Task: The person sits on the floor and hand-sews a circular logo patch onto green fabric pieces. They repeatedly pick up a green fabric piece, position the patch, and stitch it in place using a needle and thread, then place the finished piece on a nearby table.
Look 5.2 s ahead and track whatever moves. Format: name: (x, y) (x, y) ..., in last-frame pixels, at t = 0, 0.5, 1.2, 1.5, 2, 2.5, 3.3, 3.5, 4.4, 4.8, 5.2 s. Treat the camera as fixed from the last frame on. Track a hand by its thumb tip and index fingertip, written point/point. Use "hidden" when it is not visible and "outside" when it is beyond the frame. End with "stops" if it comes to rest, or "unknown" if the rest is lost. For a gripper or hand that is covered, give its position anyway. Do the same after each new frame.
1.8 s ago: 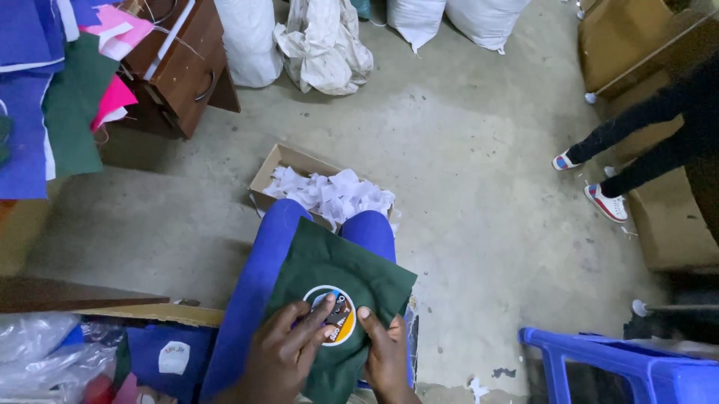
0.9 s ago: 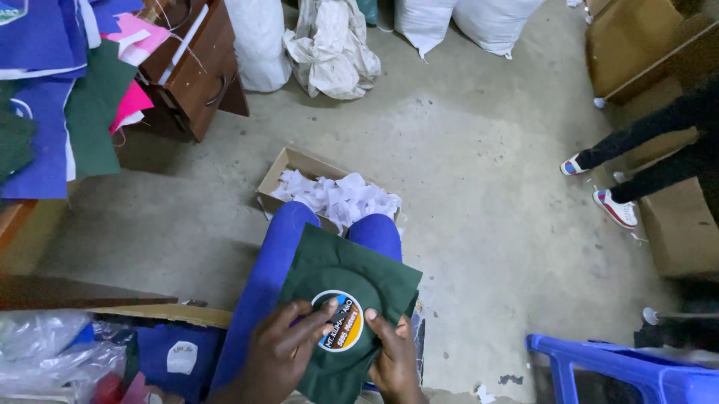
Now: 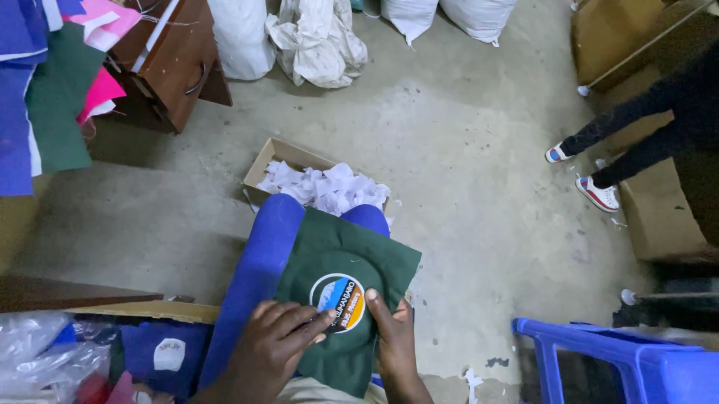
left hand: (321, 336)/(334, 316) (316, 334)/(336, 315) (313, 331)/(333, 319) (310, 323)/(324, 304) (317, 342)/(331, 324) (313, 341)/(331, 323) (312, 344)/(333, 328) (305, 338)/(332, 329) (317, 342)/(334, 322) (312, 335)/(334, 325) (310, 338)/(333, 324)
right hand: (370, 289)/(370, 275) (368, 292)/(366, 274) (361, 294)/(362, 280) (365, 295)/(363, 283) (380, 290)/(380, 281) (382, 287)/(378, 274) (379, 289)/(378, 280) (376, 286)/(367, 282) (384, 289)/(385, 285) stops

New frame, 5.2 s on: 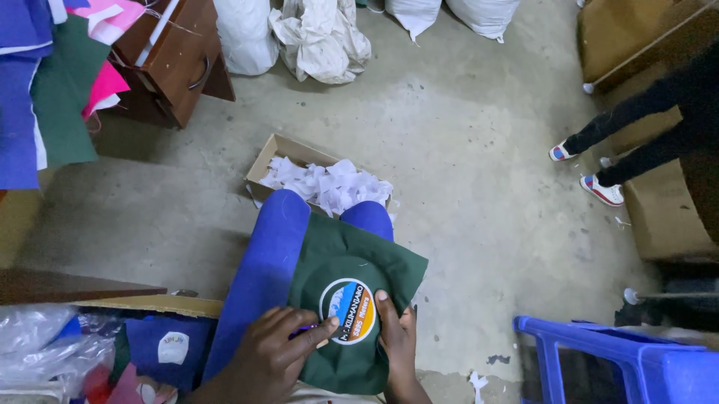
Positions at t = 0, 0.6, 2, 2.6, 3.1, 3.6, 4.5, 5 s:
green fabric piece with round logo: (352, 302) (350, 302) (346, 309) (345, 308) (344, 307) (345, 311) (342, 320) (385, 300)
purple thread snips: (306, 329) (302, 328) (301, 328) (303, 325) (302, 328) (301, 329) (269, 277) (77, 240)
left hand: (311, 335)/(335, 322) (316, 336)/(334, 321) (312, 342)/(333, 328) (306, 332)/(332, 323) (297, 334)/(333, 325) (314, 339)/(334, 326) (288, 271)/(296, 255) outside
right hand: (384, 288)/(386, 281) (383, 290)/(386, 279) (345, 315)/(363, 279) (343, 314)/(354, 284) (348, 311)/(364, 276) (349, 312)/(370, 276) (362, 311)/(374, 318) unknown

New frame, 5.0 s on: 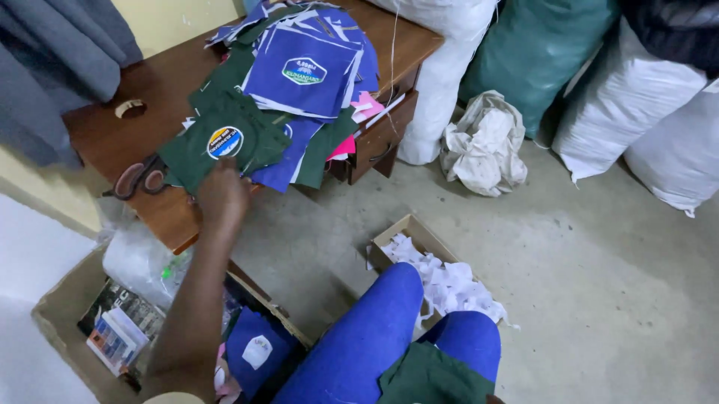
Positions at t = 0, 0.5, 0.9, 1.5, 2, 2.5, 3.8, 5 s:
green logo fabric with selvedge edge: (222, 144) (226, 117) (421, 338) (441, 401) outside outside outside outside
purple thread snips: (297, 245) (197, 140) (406, 379) (415, 385) (383, 332) (344, 311) hidden hidden
left hand: (246, 177)/(242, 170) (220, 138)/(205, 139) (409, 379)/(415, 372) (426, 390)/(439, 351) (399, 335)/(396, 358) (370, 311)/(373, 296) (408, 389)/(440, 375) (408, 392)/(439, 379)

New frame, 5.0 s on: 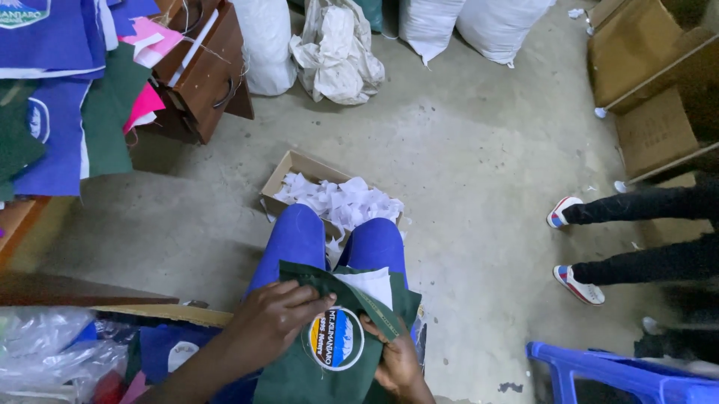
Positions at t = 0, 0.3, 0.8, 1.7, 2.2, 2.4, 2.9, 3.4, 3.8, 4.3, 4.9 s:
green logo fabric with selvedge edge: (330, 336) (336, 328) (337, 332) (337, 334) (358, 298) (356, 300) (353, 300) (358, 299) (360, 300) stops
left hand: (312, 322)/(333, 297) (317, 328)/(336, 300) (328, 335)/(343, 306) (321, 329)/(344, 311) (339, 337)/(342, 312) (340, 339)/(341, 308) (334, 337)/(342, 315) (328, 330)/(325, 304) (329, 335)/(327, 310) (321, 330)/(321, 303) (326, 337)/(330, 313)
right hand: (362, 320)/(364, 313) (363, 309)/(353, 292) (362, 315)/(358, 290) (363, 315)/(359, 294) (395, 297)/(390, 280) (391, 300)/(383, 280) (389, 304)/(367, 293) (394, 301)/(351, 292) (397, 301)/(350, 292) (390, 308)/(349, 296) (396, 307)/(356, 293)

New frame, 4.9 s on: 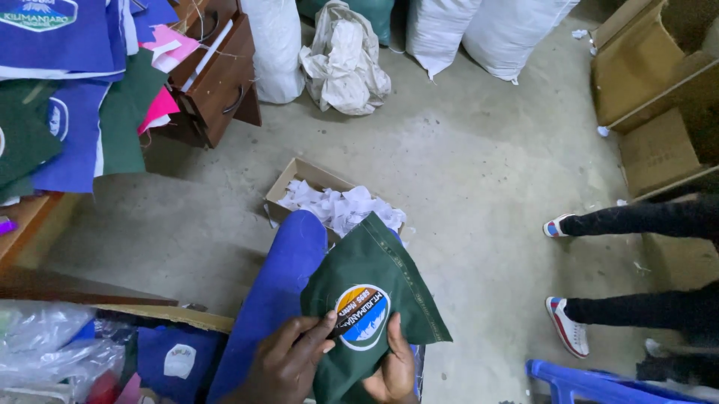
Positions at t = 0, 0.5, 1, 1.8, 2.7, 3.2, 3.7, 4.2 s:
left hand: (328, 342)/(332, 317) (314, 330)/(325, 333) (320, 341)/(318, 311) (324, 340)/(327, 316) (333, 346)/(337, 315) (327, 349)/(337, 324) stops
right hand: (398, 315)/(358, 300) (389, 316)/(350, 302) (397, 313)/(359, 299) (398, 316)/(357, 301) (385, 329)/(377, 308) (384, 332)/(380, 312) stops

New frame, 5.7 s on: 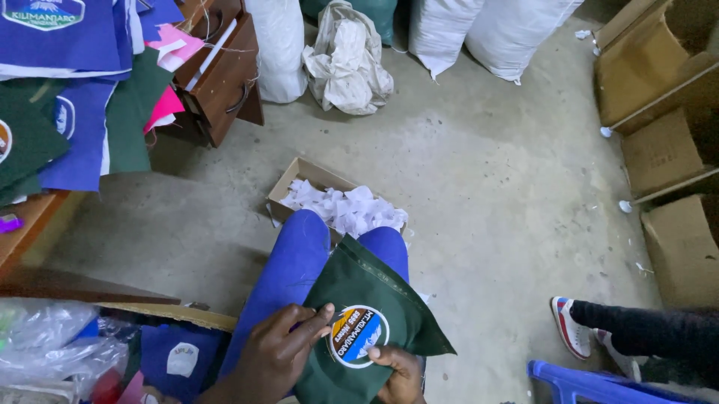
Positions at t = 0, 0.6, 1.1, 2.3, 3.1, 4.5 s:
green logo fabric with selvedge edge: (362, 329) (360, 329) (357, 329) (359, 302) (357, 316) (369, 314)
left hand: (320, 334)/(330, 306) (327, 333)/(332, 303) (329, 332)/(332, 307) (343, 343)/(371, 330) (304, 322)/(329, 293) (328, 331)/(328, 300)
right hand: (373, 346)/(362, 321) (367, 348)/(357, 325) (366, 348)/(353, 322) (380, 324)/(372, 328) (372, 337)/(355, 312) (388, 331)/(378, 306)

